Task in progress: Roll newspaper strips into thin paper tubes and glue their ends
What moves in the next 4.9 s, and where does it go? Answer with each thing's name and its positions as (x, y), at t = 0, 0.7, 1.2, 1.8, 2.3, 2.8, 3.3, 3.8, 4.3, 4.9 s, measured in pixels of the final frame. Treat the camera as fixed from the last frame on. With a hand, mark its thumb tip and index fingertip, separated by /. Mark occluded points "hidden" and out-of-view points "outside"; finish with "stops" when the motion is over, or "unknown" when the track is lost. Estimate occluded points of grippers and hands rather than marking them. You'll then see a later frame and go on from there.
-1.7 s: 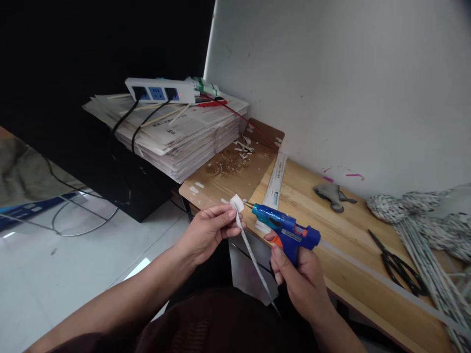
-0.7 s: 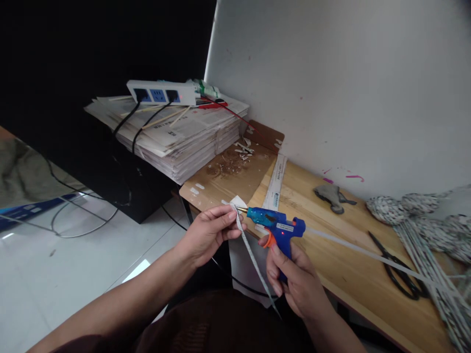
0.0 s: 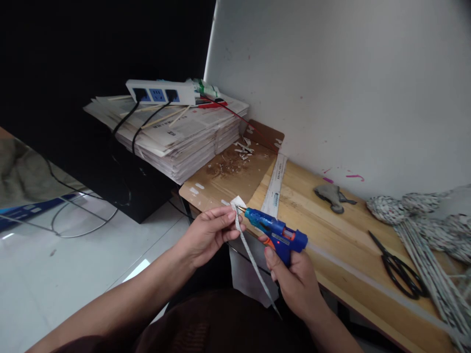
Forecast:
blue hot glue gun: (279, 234) (281, 241) (280, 243) (278, 243) (278, 243) (276, 243) (279, 240) (273, 243) (276, 243) (267, 243)
thin rolled newspaper tube: (252, 260) (253, 261) (252, 261) (252, 261) (254, 259) (256, 258) (259, 257) (263, 255) (264, 246) (245, 200)
left hand: (238, 215)/(241, 213) (237, 216)/(241, 213) (238, 217)/(240, 213) (237, 216)/(240, 213) (237, 214)/(238, 211) (238, 214)/(240, 210) (239, 212)/(241, 209) (242, 209)/(242, 207) (244, 207)/(245, 206) (248, 209)/(247, 208)
right hand: (267, 249)/(261, 238) (272, 246)/(265, 239) (274, 247)/(268, 242) (270, 250)/(265, 242) (271, 254)/(265, 243) (269, 252)/(263, 241) (272, 248)/(267, 242) (270, 250)/(267, 234) (272, 249)/(270, 233) (267, 252)/(264, 234)

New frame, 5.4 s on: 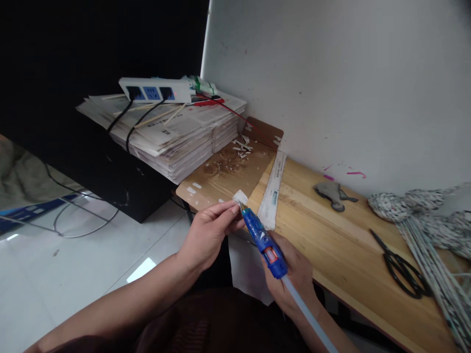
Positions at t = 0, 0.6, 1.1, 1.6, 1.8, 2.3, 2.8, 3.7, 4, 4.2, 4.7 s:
blue hot glue gun: (265, 243) (268, 247) (267, 244) (264, 243) (262, 244) (268, 242) (274, 244) (291, 236) (293, 232) (292, 230) (290, 227)
thin rolled newspaper tube: (240, 199) (239, 198) (242, 199) (248, 242) (248, 244) (252, 244) (244, 199) (260, 237) (263, 239) (267, 250) (269, 273)
left hand: (242, 208)/(243, 206) (242, 207)/(241, 205) (243, 207)/(242, 205) (242, 206)/(243, 204) (242, 205)/(244, 202) (245, 207)/(247, 201) (248, 207)/(249, 203) (253, 218)/(247, 215) (251, 221)/(250, 218) (250, 222)/(251, 217) (249, 221)/(249, 221)
right hand: (265, 253)/(264, 233) (266, 256)/(267, 234) (265, 254)/(267, 234) (262, 255)/(265, 233) (261, 255)/(262, 234) (266, 253)/(268, 233) (268, 251)/(268, 234) (263, 241)/(264, 234) (267, 241)/(264, 237) (266, 241)/(264, 242) (273, 239)/(268, 236)

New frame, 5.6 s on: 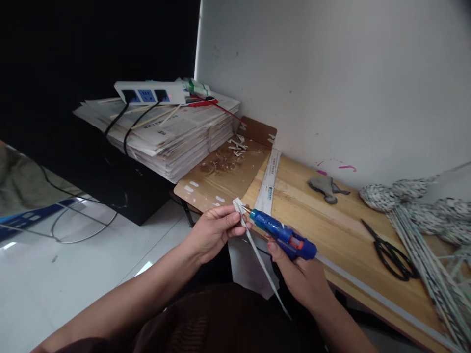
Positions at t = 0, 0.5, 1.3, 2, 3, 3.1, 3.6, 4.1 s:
blue hot glue gun: (286, 236) (284, 245) (285, 221) (283, 222) (280, 217) stops
thin rolled newspaper tube: (261, 260) (259, 261) (256, 261) (252, 264) (258, 248) (257, 248) (258, 251) (256, 255)
right hand: (272, 244)/(267, 240) (271, 251)/(272, 242) (277, 232)/(269, 243) (274, 234)/(267, 245) (273, 226)/(265, 239) (271, 224)/(264, 239) (270, 225)/(263, 239) (273, 228)/(264, 241)

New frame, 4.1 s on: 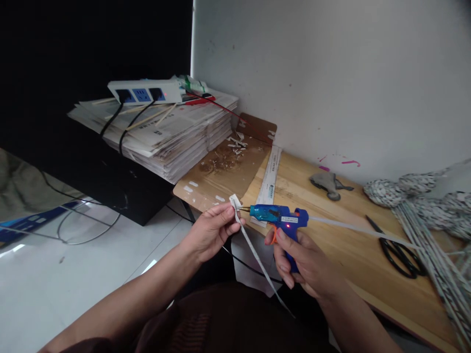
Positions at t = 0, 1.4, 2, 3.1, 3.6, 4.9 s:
blue hot glue gun: (283, 218) (294, 197) (281, 207) (276, 230) (274, 234) (275, 229)
thin rolled newspaper tube: (258, 257) (248, 251) (247, 254) (249, 253) (247, 246) (245, 246)
right hand: (274, 228)/(266, 241) (294, 210)/(294, 226) (274, 224)/(270, 236) (264, 245)/(256, 245) (259, 247)/(254, 245) (263, 241)/(253, 247)

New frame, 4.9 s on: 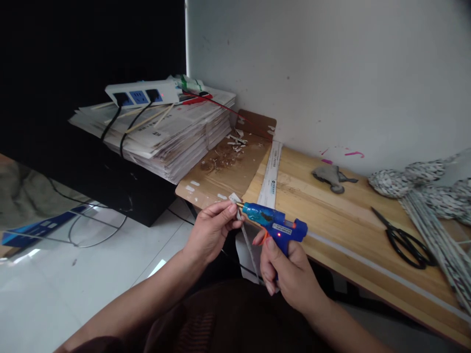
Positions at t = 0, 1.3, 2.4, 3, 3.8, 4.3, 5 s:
blue hot glue gun: (277, 225) (281, 219) (266, 182) (234, 164) (225, 161) stops
thin rolled newspaper tube: (248, 242) (243, 238) (217, 222) (198, 223) (200, 223) (237, 232) (272, 236)
left hand: (238, 207)/(238, 205) (235, 207)/(235, 206) (204, 201)/(208, 203) (185, 196)/(189, 196) (183, 193)/(185, 192) (220, 198)/(219, 197) (253, 220)/(250, 212)
right hand: (266, 237)/(256, 243) (275, 227)/(262, 240) (262, 182)/(251, 196) (232, 160)/(224, 170) (218, 163)/(220, 166) (232, 229)/(231, 233) (277, 237)/(260, 249)

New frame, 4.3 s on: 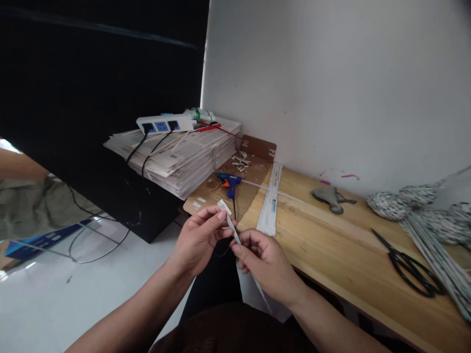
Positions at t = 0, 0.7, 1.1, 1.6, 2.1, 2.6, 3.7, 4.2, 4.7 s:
blue hot glue gun: (230, 180) (230, 180) (230, 180) (230, 180) (230, 180) (230, 180) (234, 181) (241, 183) (241, 183)
thin rolled newspaper tube: (240, 245) (271, 250) (278, 256) (296, 263) (301, 266) (293, 264) (307, 272) (377, 255) hidden
left hand: (226, 214)/(225, 212) (254, 233)/(251, 227) (262, 234)/(258, 234) (278, 234)/(278, 228) (285, 238)/(283, 235) (281, 237)/(277, 241) (224, 197)/(233, 180) unknown
right hand: (236, 242)/(234, 246) (276, 251)/(261, 263) (281, 257)/(268, 268) (300, 267)/(285, 276) (304, 272)/(297, 284) (296, 273)/(290, 285) (316, 287)/(300, 292) (410, 293)/(383, 286) (467, 252)/(454, 245)

